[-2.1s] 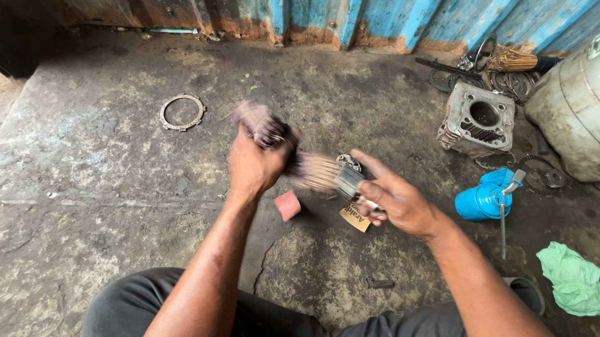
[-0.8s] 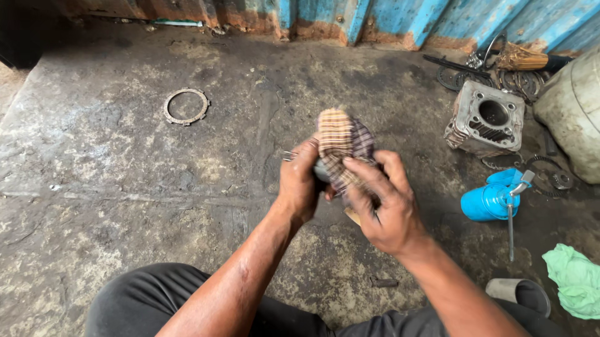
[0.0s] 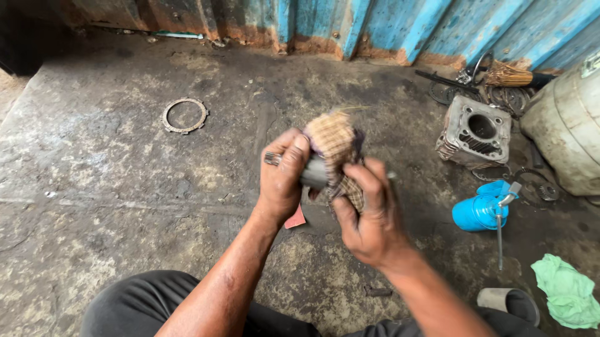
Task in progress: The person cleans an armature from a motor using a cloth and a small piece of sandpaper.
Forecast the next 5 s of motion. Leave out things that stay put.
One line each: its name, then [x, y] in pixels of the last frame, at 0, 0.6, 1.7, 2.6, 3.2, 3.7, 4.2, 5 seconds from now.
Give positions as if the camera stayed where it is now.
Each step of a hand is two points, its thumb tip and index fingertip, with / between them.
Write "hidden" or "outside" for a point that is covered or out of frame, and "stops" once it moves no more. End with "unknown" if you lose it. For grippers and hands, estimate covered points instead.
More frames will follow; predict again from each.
metal motor armature: [314, 171] [291, 155] [279, 130] [328, 171] [320, 162] [321, 166] [323, 165] [313, 167]
checkered cloth: [335, 152] [297, 206] [269, 191] [297, 227] [292, 223] stops
small red sandpaper piece with tan backing: [295, 218] [295, 218] [295, 218] [386, 178] [362, 197] [367, 194] [357, 198] [354, 201]
left hand: [298, 140]/[306, 159] [243, 138]/[286, 136] [285, 131]/[276, 115] [340, 184]/[335, 153] [332, 173]/[324, 144] [331, 178]/[324, 146] [331, 176]/[324, 146] [325, 153]/[320, 149]
right hand: [350, 200]/[357, 177] [322, 170]/[303, 169] [313, 211]/[320, 203] [380, 175]/[378, 164] [348, 198]/[359, 183] [347, 190]/[358, 183] [358, 175]/[356, 187] [339, 202]/[347, 190]

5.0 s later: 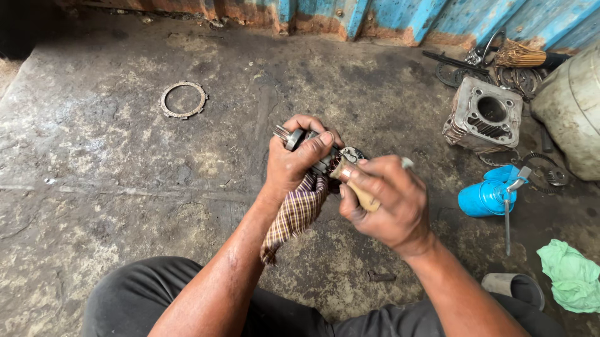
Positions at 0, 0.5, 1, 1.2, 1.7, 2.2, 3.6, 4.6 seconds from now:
small red sandpaper piece with tan backing: [360, 188] [345, 173] [353, 185] [360, 184] [361, 185] [352, 189] [352, 192] [355, 183]
right hand: [344, 189]/[352, 177] [339, 169]/[350, 168] [356, 160]/[350, 170] [344, 177]/[358, 172] [343, 181]/[357, 176] [349, 168]/[356, 175] [355, 168]/[347, 178] [336, 174]/[350, 177]

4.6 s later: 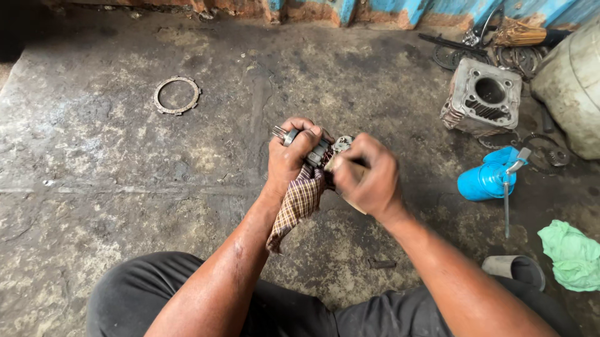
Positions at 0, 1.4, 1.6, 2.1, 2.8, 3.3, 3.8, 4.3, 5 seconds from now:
small red sandpaper piece with tan backing: [351, 171] [346, 177] [355, 178] [353, 181] [345, 186] [356, 177] [360, 178] [368, 168] [354, 178]
left hand: [312, 129]/[312, 130] [313, 133]/[316, 130] [314, 130]/[317, 129] [315, 132]/[317, 131] [313, 132]/[316, 131] [313, 130]/[319, 129] [321, 122]/[321, 128] [329, 123]/[328, 122] [321, 120]/[322, 124]
right hand: [331, 163]/[345, 165] [345, 157]/[345, 163] [339, 164]/[353, 164] [335, 175]/[348, 169] [346, 161]/[340, 171] [342, 166]/[350, 166] [345, 167]/[358, 160] [361, 155]/[363, 158] [352, 152]/[353, 162]

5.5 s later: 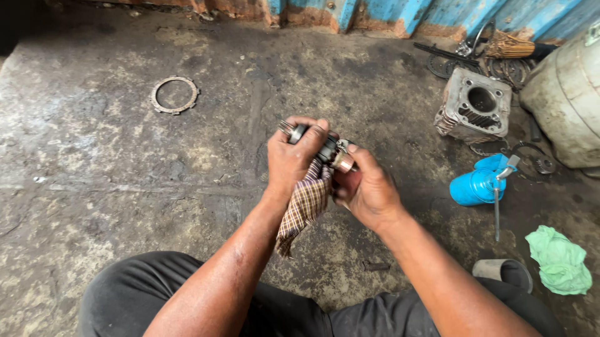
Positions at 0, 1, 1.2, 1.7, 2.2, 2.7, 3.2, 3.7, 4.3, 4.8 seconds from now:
metal motor armature: [321, 146] [306, 137] [312, 152] [313, 150] [315, 149] [313, 149] [324, 144] [317, 148] [330, 145] [337, 154]
checkered cloth: [304, 202] [285, 185] [285, 193] [290, 199] [292, 199] [299, 203] [315, 206] [307, 207] [315, 207] [323, 214]
small red sandpaper piece with tan backing: [348, 180] [336, 166] [341, 177] [349, 175] [352, 175] [357, 170] [353, 164] [353, 177] [373, 166] [364, 170]
left hand: [325, 123]/[323, 127] [305, 123]/[305, 133] [309, 127]/[317, 141] [307, 131]/[318, 145] [305, 124]/[319, 135] [309, 126]/[313, 129] [341, 143]/[331, 133] [317, 133]/[315, 134] [340, 142]/[331, 133] [354, 150]/[337, 141]
right hand: [352, 154]/[343, 166] [333, 147]/[325, 162] [332, 168]/[339, 170] [339, 174]/[345, 165] [334, 175]/[341, 170] [337, 169]/[348, 162] [365, 156]/[367, 167] [345, 171]/[352, 167] [359, 167]/[367, 138] [355, 174]/[360, 160]

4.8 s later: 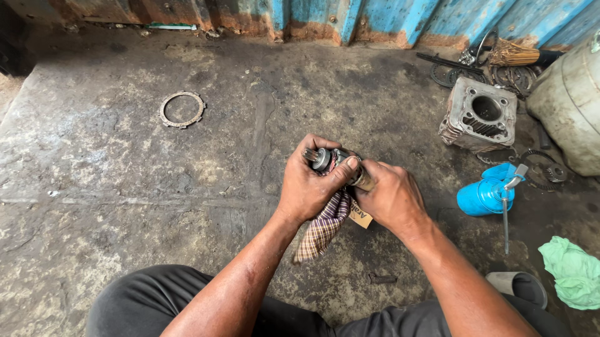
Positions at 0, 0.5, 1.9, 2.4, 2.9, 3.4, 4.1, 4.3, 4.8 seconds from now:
metal motor armature: [337, 165] [330, 171] [320, 177] [329, 170] [329, 173] [350, 205] [342, 169] [332, 171] [330, 171]
checkered cloth: [323, 226] [332, 233] [317, 240] [321, 219] [348, 237] [306, 266] [352, 223] [347, 232] [346, 224]
left hand: [353, 161]/[336, 152] [346, 165]/[338, 163] [329, 169]/[329, 167] [352, 163]/[338, 168] [356, 179]/[349, 174] [368, 224]/[369, 207] [368, 175]/[354, 159] [359, 177]/[349, 170] [348, 170]/[338, 173]
right hand: [355, 184]/[361, 170] [357, 178]/[358, 174] [351, 197]/[352, 196] [347, 181]/[355, 182] [345, 205]/[350, 208] [349, 232]/[347, 238] [357, 193]/[360, 189] [353, 180]/[359, 182] [360, 179]/[357, 182]

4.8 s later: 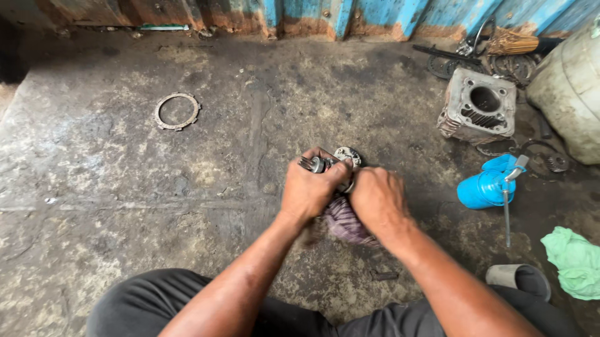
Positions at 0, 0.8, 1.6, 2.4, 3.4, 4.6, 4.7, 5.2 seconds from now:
metal motor armature: [327, 168] [345, 192] [344, 186] [328, 170] [321, 164] [323, 161] [326, 161] [328, 164]
checkered cloth: [345, 222] [327, 253] [328, 248] [333, 226] [322, 212] [342, 199] [340, 202] [338, 203]
small red sandpaper piece with tan backing: hidden hidden hidden hidden [390, 166] [375, 167] [382, 152] [382, 162]
left hand: [346, 167]/[335, 170] [363, 221]/[361, 201] [364, 211]/[363, 185] [349, 168]/[338, 175] [332, 164]/[333, 153] [347, 163]/[336, 151] stops
right hand: [359, 175]/[356, 178] [353, 227]/[357, 237] [349, 232]/[350, 226] [345, 187]/[353, 187] [394, 145]/[358, 140] [362, 143]/[367, 141] [366, 139]/[370, 138] [367, 141]/[372, 144]

